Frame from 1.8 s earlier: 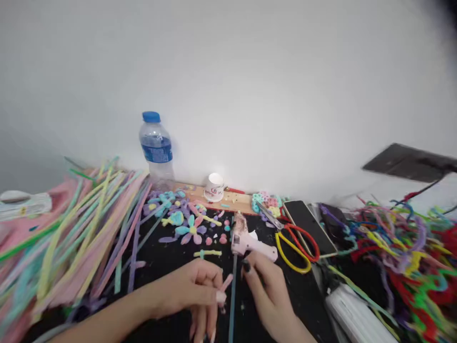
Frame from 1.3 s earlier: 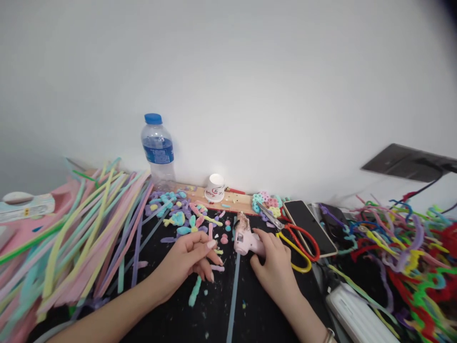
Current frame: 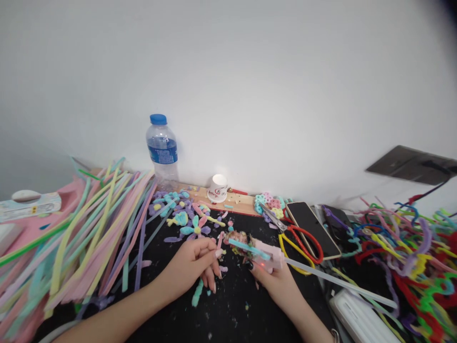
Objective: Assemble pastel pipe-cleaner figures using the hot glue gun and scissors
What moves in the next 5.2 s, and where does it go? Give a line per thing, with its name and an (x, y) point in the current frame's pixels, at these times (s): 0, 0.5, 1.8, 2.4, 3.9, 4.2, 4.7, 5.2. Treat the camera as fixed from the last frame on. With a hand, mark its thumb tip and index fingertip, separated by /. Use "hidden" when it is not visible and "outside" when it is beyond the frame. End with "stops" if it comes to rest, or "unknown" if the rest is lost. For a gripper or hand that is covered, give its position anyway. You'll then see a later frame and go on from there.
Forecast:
right hand: (249, 261)/(243, 251) (248, 262)/(242, 250) (248, 266)/(240, 259) (247, 267)/(244, 264) (250, 263)/(243, 256) (249, 264)/(242, 257) (249, 264)/(243, 258) (250, 265)/(244, 263)

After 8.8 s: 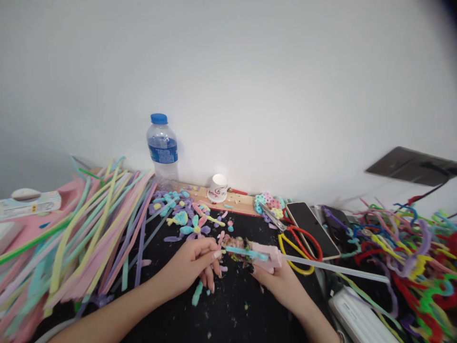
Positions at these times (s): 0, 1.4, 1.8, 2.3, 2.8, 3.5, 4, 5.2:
pink hot glue gun: (258, 252) (258, 253) (263, 237) (249, 241) stops
short pink pipe cleaner piece: (221, 243) (220, 244) (220, 243) (231, 265) (234, 275) (232, 275) (231, 275) (233, 271)
left hand: (224, 251)/(219, 267) (223, 251)/(219, 268) (223, 251)/(219, 267) (231, 276)/(224, 288) (232, 288)/(227, 298) (230, 290)/(226, 300) (232, 287)/(226, 297) (230, 275)/(224, 285)
right hand: (250, 265)/(244, 259) (250, 267)/(243, 257) (266, 250)/(260, 233) (263, 250)/(255, 240) (239, 269)/(232, 271) (237, 271)/(242, 282) (239, 277)/(236, 289) (247, 257)/(243, 279)

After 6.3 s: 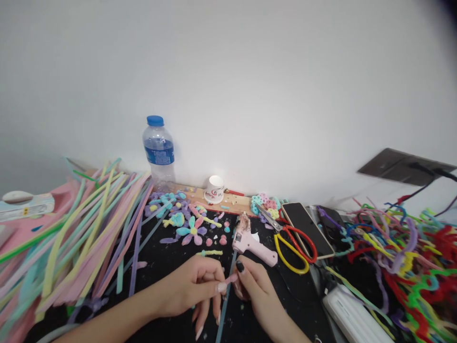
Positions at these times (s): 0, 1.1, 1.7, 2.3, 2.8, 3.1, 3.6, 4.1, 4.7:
pink hot glue gun: (247, 242) (247, 242) (247, 241) (256, 236) (251, 255) stops
short pink pipe cleaner piece: (230, 280) (227, 280) (223, 255) (212, 236) (213, 239) stops
left hand: (229, 283)/(222, 293) (232, 281)/(221, 292) (225, 261)/(223, 273) (215, 241)/(214, 255) (216, 243)/(214, 259) stops
right hand: (235, 264)/(237, 288) (235, 271)/(235, 289) (257, 253)/(253, 244) (258, 248)/(255, 234) (242, 266)/(237, 260) (243, 267)/(241, 270) (242, 266)/(242, 270) (241, 266)/(241, 271) (242, 267)/(237, 266)

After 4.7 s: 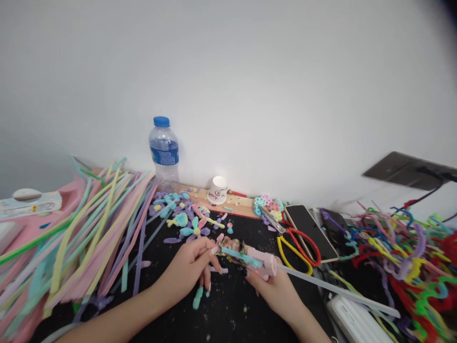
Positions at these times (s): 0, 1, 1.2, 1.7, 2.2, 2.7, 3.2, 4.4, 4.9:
right hand: (246, 269)/(240, 268) (248, 268)/(245, 272) (248, 267)/(248, 274) (245, 270)/(247, 277) (247, 269)/(248, 276) (249, 264)/(246, 268) (249, 263)/(245, 261) (247, 269)/(249, 277) (247, 268)/(244, 273)

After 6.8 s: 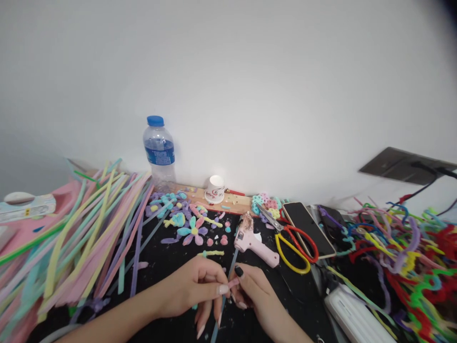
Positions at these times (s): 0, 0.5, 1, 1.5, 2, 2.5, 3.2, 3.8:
short pink pipe cleaner piece: (233, 283) (231, 286) (231, 285) (231, 283) (231, 280) (231, 277) (226, 272) (224, 269)
left hand: (231, 286)/(227, 300) (230, 288)/(228, 300) (229, 286)/(226, 298) (231, 285)/(230, 293) (229, 286)/(231, 294) (230, 278)/(233, 283) (227, 269)/(225, 283) (223, 265)/(226, 279)
right hand: (237, 270)/(233, 294) (232, 274)/(235, 295) (232, 272)/(235, 294) (231, 270)/(239, 294) (234, 272)/(236, 291) (237, 268)/(238, 287) (239, 271)/(231, 268) (234, 275)/(224, 269)

